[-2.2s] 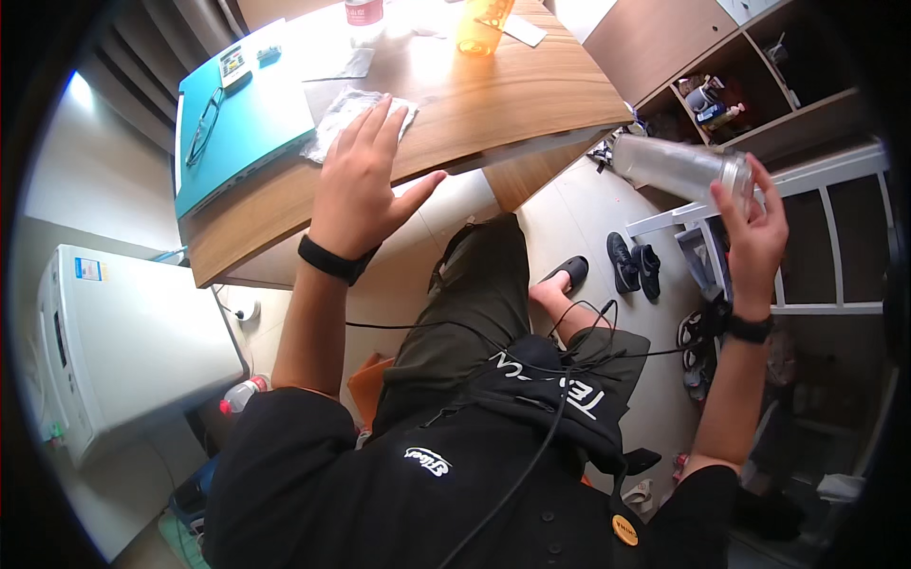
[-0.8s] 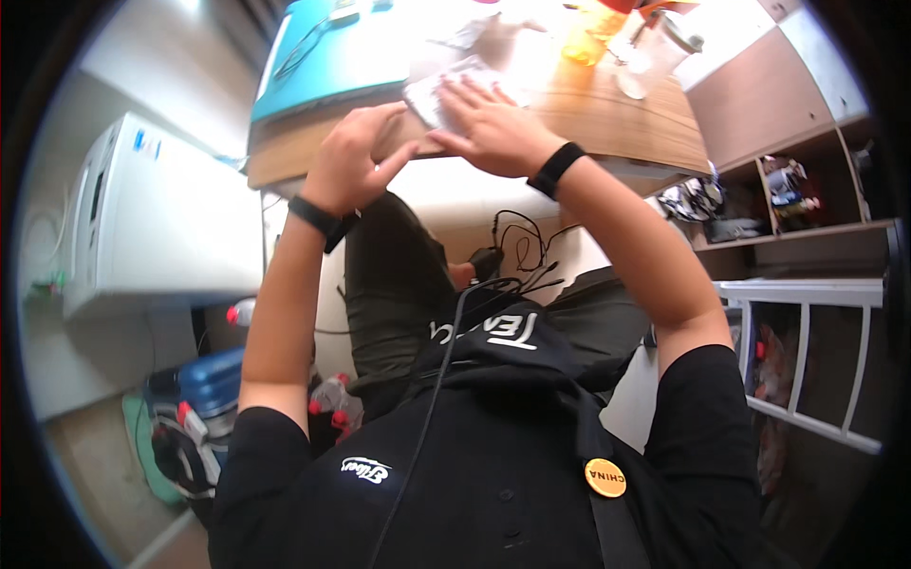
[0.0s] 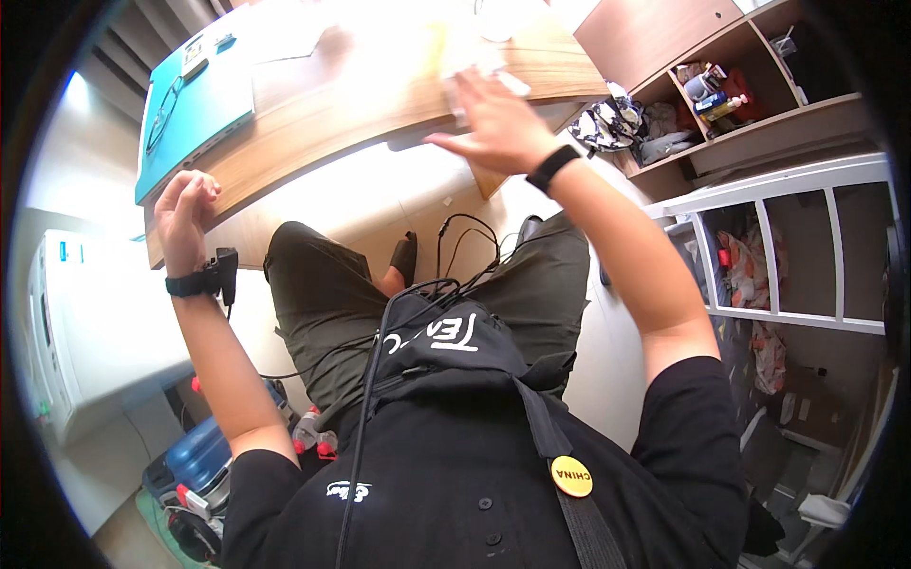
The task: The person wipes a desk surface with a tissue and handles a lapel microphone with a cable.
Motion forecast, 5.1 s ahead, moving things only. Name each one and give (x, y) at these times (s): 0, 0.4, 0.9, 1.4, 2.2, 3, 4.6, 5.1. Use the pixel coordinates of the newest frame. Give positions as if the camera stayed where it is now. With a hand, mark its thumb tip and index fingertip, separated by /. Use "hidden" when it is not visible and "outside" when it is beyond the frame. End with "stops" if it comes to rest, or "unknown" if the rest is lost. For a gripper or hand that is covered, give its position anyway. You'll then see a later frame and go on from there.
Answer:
white tissue: (481, 85) (285, 142) (383, 49) (366, 31) hidden hidden hidden hidden
left hand: (195, 175)/(204, 185) (206, 165)/(214, 179) (227, 174)/(231, 185) (198, 191)/(204, 203) stops
right hand: (435, 136)/(461, 69) (295, 204)/(292, 121) (356, 106)/(383, 49) (350, 109)/(372, 23) unknown

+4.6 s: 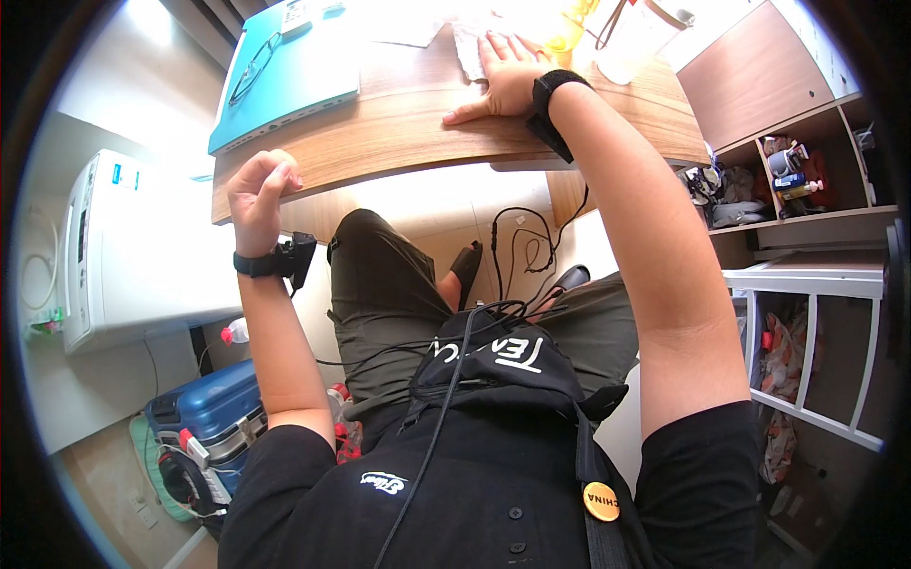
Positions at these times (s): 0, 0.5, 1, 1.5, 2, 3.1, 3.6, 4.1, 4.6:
white tissue: hidden hidden hidden hidden hidden (490, 38) (519, 83) (529, 125) (529, 122)

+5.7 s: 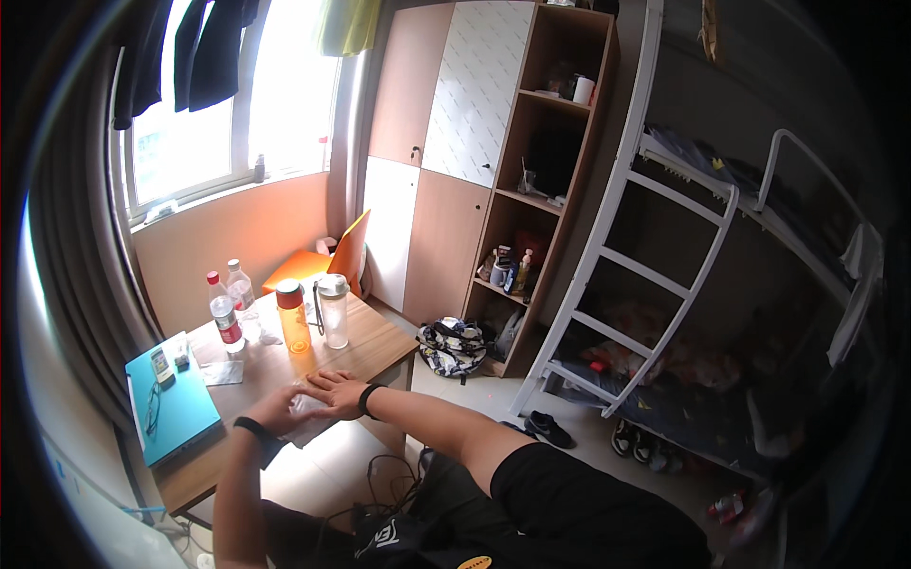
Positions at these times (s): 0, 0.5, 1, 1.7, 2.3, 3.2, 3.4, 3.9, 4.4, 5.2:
white tissue: (306, 400) (296, 402) (274, 405) (270, 382) (268, 363) (194, 481) (173, 487) (211, 473) (258, 436) (270, 430)
left hand: (312, 412)/(301, 386) (325, 433)/(301, 386) (293, 424)/(265, 386) unknown
right hand: (314, 412)/(302, 382) (314, 415)/(306, 375) (317, 421)/(309, 376) (321, 432)/(306, 378) unknown

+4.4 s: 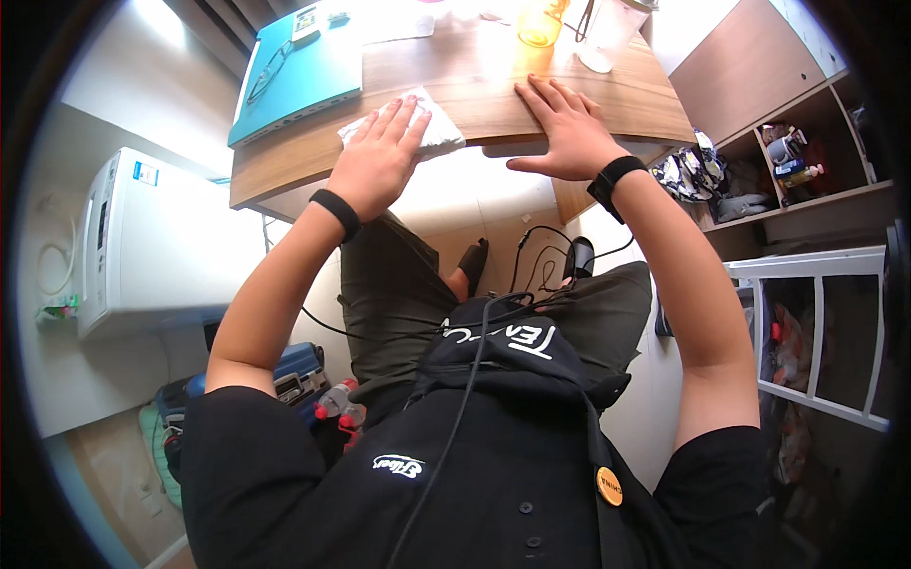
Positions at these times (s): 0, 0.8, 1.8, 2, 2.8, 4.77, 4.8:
white tissue: (407, 127) (429, 124) (446, 125) (449, 121) (494, 115) (646, 103) (646, 102)
left hand: (415, 149)/(423, 108) (422, 140)/(444, 105) (450, 141)/(470, 101) (452, 135)/(472, 96) (499, 151)/(515, 93) (502, 138)/(498, 140) (500, 138)/(497, 140)

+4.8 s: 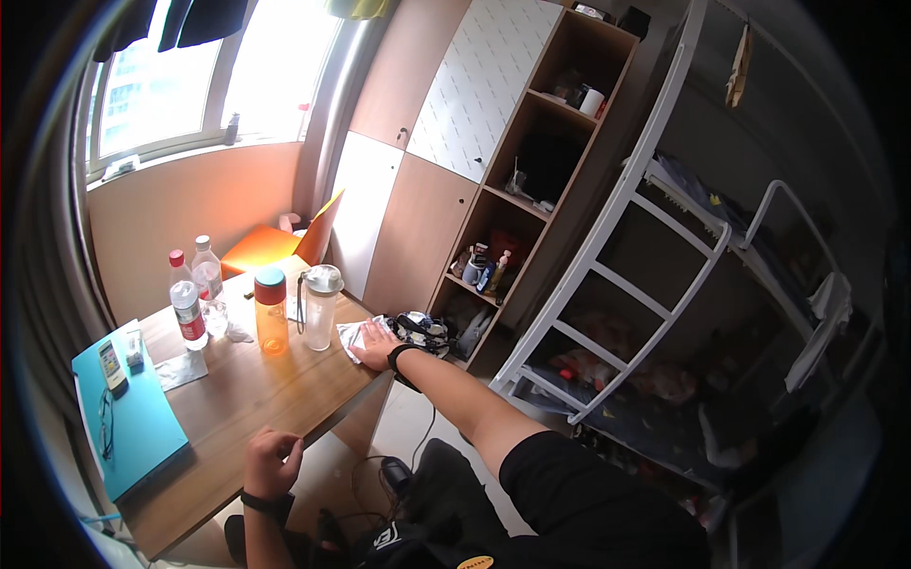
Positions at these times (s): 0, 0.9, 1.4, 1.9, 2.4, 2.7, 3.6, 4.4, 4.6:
white tissue: (364, 339) (369, 351) (309, 398) (324, 377) (378, 334) (366, 332) (343, 372) (291, 400) (273, 398)
left hand: (298, 440)/(297, 441) (291, 422)/(292, 424) (292, 421)/(292, 424) (297, 423)/(295, 425) (298, 440)/(298, 442) (290, 441)/(289, 444) (288, 435)/(286, 434) stops
right hand: (351, 344)/(365, 320) (353, 355)/(369, 331) (299, 419)/(309, 381) (312, 380)/(326, 351) (359, 341)/(381, 317) (350, 337)/(369, 313) (337, 391)/(338, 355) (287, 443)/(268, 409) (277, 439)/(251, 398)

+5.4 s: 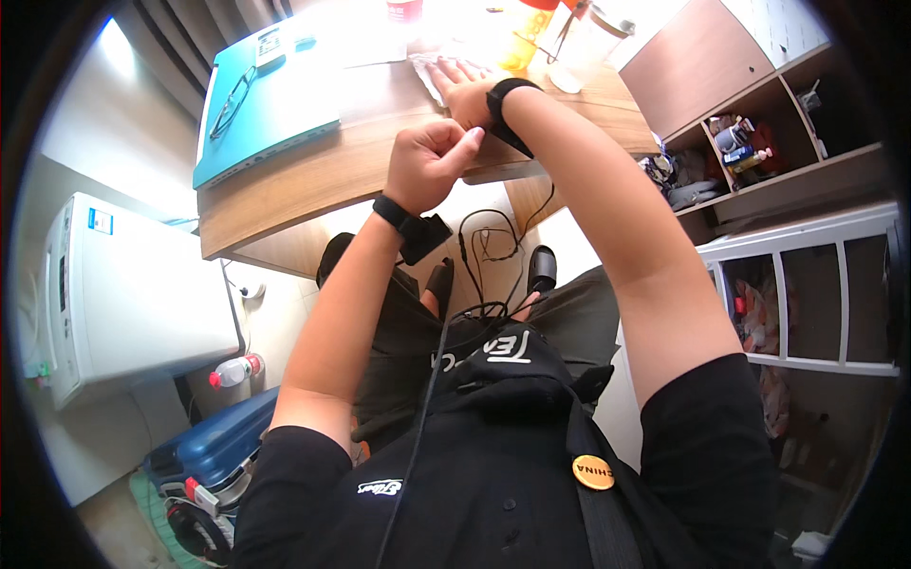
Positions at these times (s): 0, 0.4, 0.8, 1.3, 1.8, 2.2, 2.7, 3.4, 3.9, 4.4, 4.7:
white tissue: (447, 75) (501, 118) (594, 125) (614, 106) (607, 89) (607, 85) (621, 111) (492, 101) (450, 71) (453, 80) (539, 115)
left hand: (480, 132)/(470, 155) (463, 124)/(456, 147) (461, 133)/(448, 157) (461, 140)/(450, 164) (459, 151)/(447, 174) (460, 145)/(448, 169) (468, 136)/(458, 160) (437, 112)/(453, 151) (440, 112)/(458, 154) (433, 104)/(452, 142) (430, 108)/(445, 146)
right hand: (453, 129)/(431, 63) (463, 170)/(469, 98) (556, 159)/(571, 107) (576, 148)/(606, 91) (578, 133)/(597, 107) (577, 127)/(589, 140) (572, 118)/(603, 96) (457, 136)/(469, 88) (437, 112)/(433, 58) (431, 123)/(436, 62) (509, 141)/(511, 98)

